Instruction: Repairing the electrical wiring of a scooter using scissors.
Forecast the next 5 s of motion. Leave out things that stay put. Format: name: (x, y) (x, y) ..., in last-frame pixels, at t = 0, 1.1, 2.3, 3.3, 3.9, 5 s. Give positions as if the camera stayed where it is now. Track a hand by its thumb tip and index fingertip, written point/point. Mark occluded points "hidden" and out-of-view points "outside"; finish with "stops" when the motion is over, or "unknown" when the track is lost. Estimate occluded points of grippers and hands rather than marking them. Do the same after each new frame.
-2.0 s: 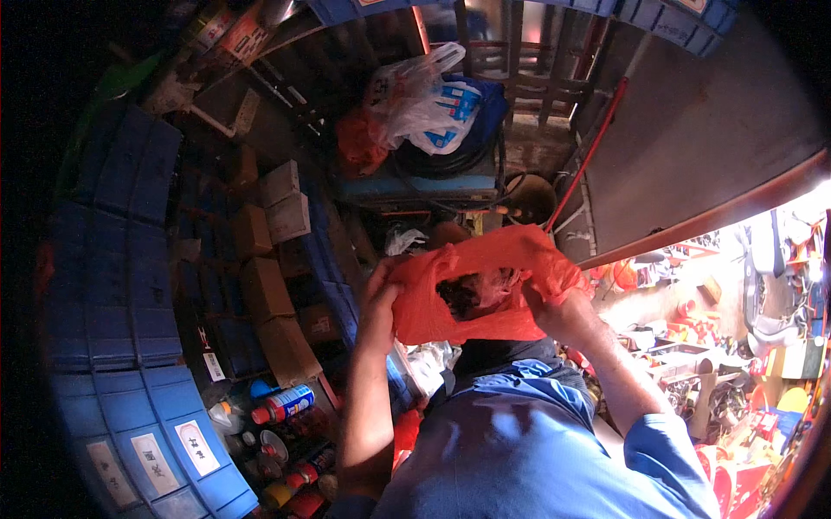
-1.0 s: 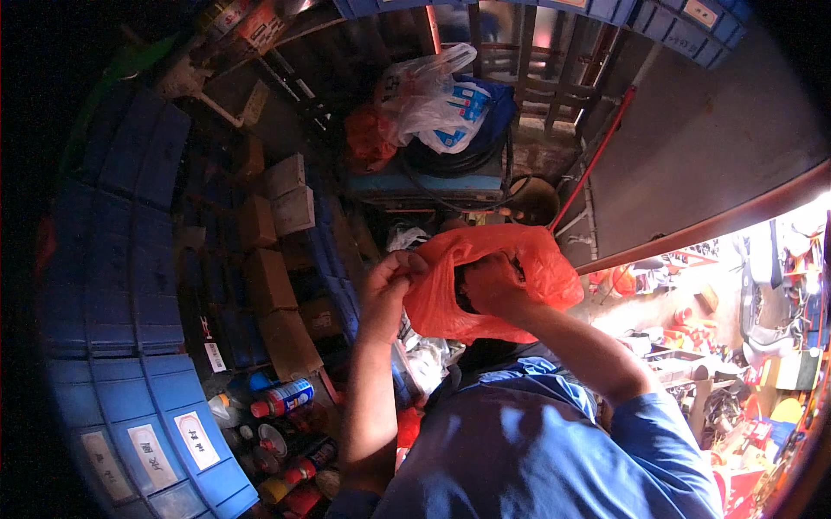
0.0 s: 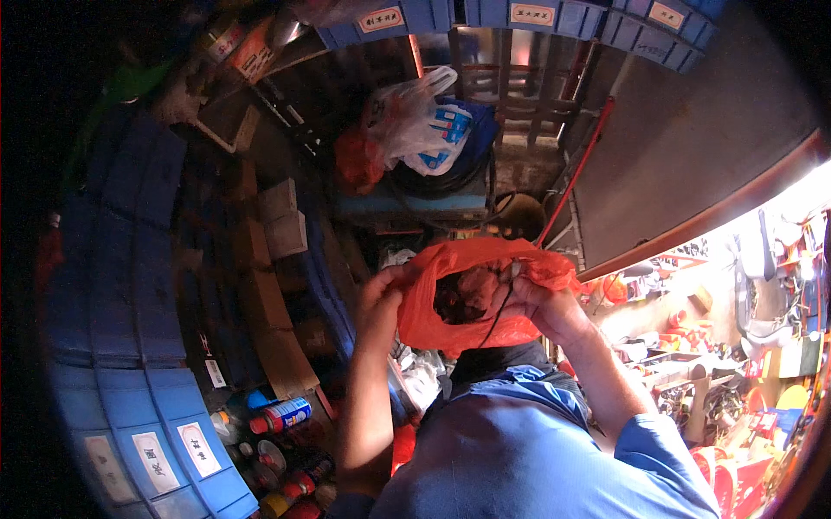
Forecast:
red plastic bag: (483, 293) (489, 292) (488, 294) (506, 299) stops
short black wire with white connector: (504, 302) (495, 307) (495, 301) (457, 298) (454, 300) (463, 309)
left hand: (403, 290)/(416, 269) (405, 289)/(418, 270) (414, 288)/(426, 276) (431, 284)/(450, 293) (430, 284)/(443, 292) (441, 296)/(451, 303)
right hand: (522, 276)/(509, 266) (517, 294)/(497, 293) (525, 276)/(509, 271) (495, 298)/(487, 288) (495, 306)/(477, 297) (511, 306)/(485, 305)

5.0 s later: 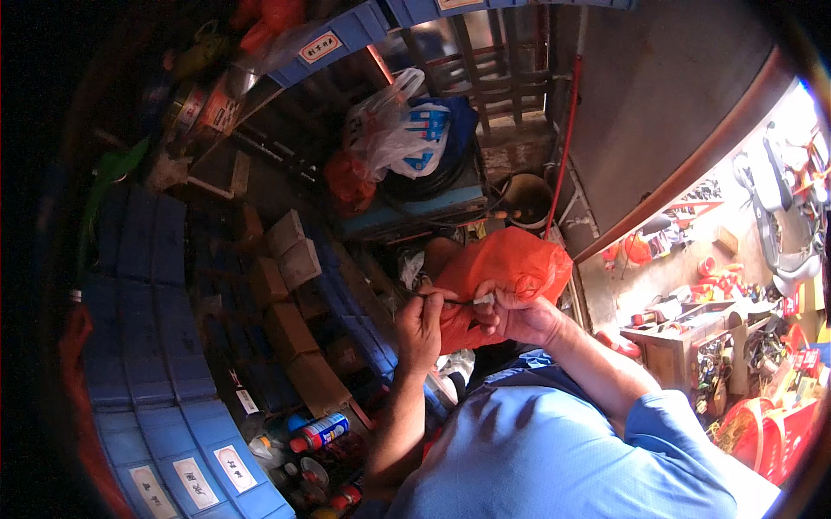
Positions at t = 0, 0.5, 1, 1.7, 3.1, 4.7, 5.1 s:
short black wire with white connector: (460, 302) (463, 301) (463, 302) (460, 302) (447, 315) (441, 313) (420, 309)
left hand: (435, 293)/(449, 298) (440, 290)/(454, 298) (439, 291)/(453, 296) (435, 288)/(449, 296) (421, 305)/(437, 311) (452, 312)/(453, 308) (432, 310)/(440, 305)
right hand: (506, 290)/(481, 294) (509, 290)/(487, 295) (508, 291)/(486, 295) (499, 294)/(478, 298) (478, 317)/(470, 310) (473, 317)/(470, 303) (506, 294)/(498, 290)

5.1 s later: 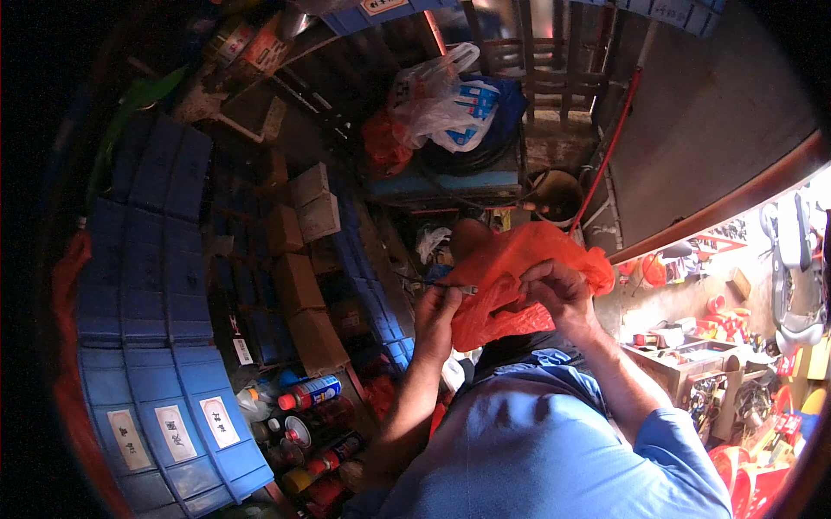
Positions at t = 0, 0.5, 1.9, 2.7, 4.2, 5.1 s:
red plastic bag: (522, 279) (521, 280) (534, 266) (508, 281) (509, 283) (491, 273)
short black wire with white connector: (441, 285) (434, 283) (455, 271) (413, 280) (442, 278) (458, 305)
left hand: (454, 289)/(462, 285) (438, 284)/(458, 276) (469, 276)/(471, 276) (419, 285)/(427, 282) (451, 285)/(461, 281) (477, 324)/(482, 317)
right hand: (533, 287)/(526, 282) (546, 299)/(531, 300) (577, 265)/(563, 220) (560, 329)/(543, 312) (518, 298)/(499, 276) (530, 282)/(498, 275)

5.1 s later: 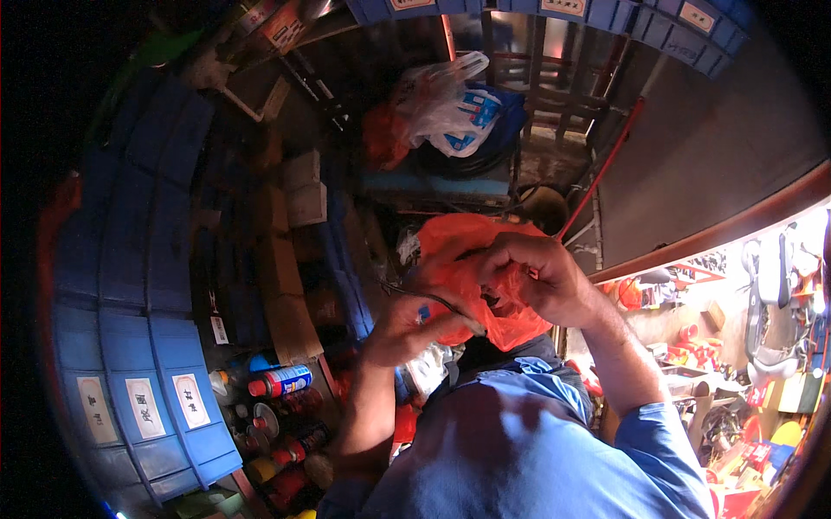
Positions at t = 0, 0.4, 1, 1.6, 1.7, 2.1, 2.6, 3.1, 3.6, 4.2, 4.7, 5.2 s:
red plastic bag: (480, 275) (500, 284) (495, 286) (498, 291) (497, 293) (506, 283) (494, 277) (493, 274) (475, 274) outside outside outside
short black wire with white connector: (444, 304) (462, 300) (466, 308) (450, 279) (450, 281) (459, 285) (446, 286) (419, 306) (377, 277) (363, 267) hidden hidden
left hand: (462, 324)/(467, 318) (477, 323)/(482, 321) (508, 316)/(508, 309) (461, 286)/(472, 288) (458, 284)/(466, 286) (469, 290)/(471, 295) (478, 310)/(481, 314) (439, 313)/(442, 318) (383, 277)/(395, 279) (362, 270)/(377, 261) (393, 273)/(406, 270) (453, 292)/(459, 290)
right hand: (519, 287)/(489, 277) (495, 301)/(489, 227) (490, 274)/(488, 257) (485, 304)/(484, 280) (488, 302)/(487, 279) (506, 314)/(498, 303) (498, 282)/(488, 281) (548, 250)/(545, 242) (488, 307)/(493, 261) unknown

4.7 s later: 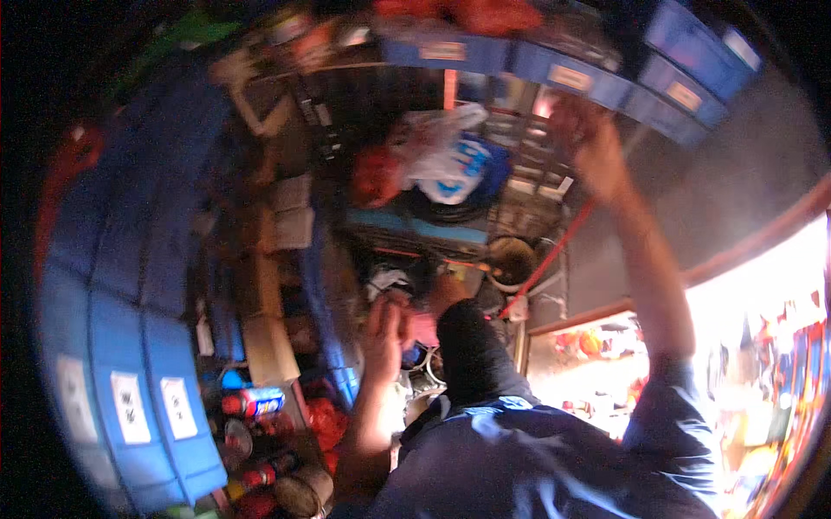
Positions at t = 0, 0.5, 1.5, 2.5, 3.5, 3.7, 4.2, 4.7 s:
short black wire with white connector: hidden hidden (513, 353) hidden (713, 350) (722, 337) (731, 339) (746, 338)
left hand: (394, 302)/(405, 301) (443, 327)/(447, 325) (516, 366)/(515, 365) (656, 367)/(652, 366) (711, 355)/(709, 353) (719, 345)/(716, 344) (732, 344)/(729, 344) (747, 342)/(745, 343)
right hand: (572, 130)/(565, 106) (721, 292)/(727, 291) (726, 260)/(731, 257) (698, 366)/(697, 365) (721, 361)/(720, 362) (727, 356)/(727, 356) (728, 358)/(726, 359) (737, 365)/(736, 365)

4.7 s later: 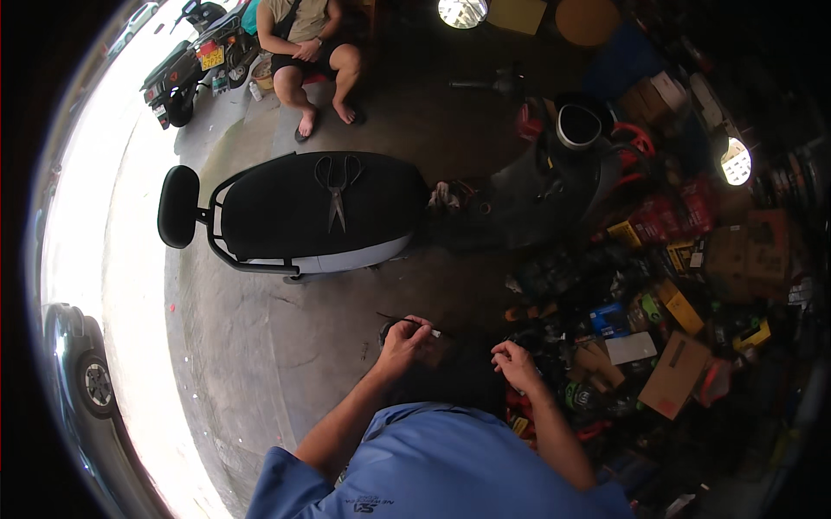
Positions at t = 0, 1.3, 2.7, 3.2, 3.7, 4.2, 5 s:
short black wire with white connector: (410, 323) (449, 322) (365, 253) (375, 246) (381, 248) (385, 252) (391, 256)
small gray connector with wire stub: hidden (485, 197) (363, 217) (368, 217) (372, 226) (375, 230) (380, 234)
left hand: (430, 327)/(432, 331) (454, 317)/(457, 322) (360, 242)/(355, 238) (366, 234)/(363, 228) (369, 237)/(370, 234) (374, 240)/(375, 237) (380, 244)/(382, 244)
right hand: (497, 355)/(494, 352) (486, 199)/(485, 194) (365, 221)/(356, 220) (373, 220)/(360, 218) (375, 231)/(373, 226) (379, 234)/(376, 230) (384, 238)/(381, 236)

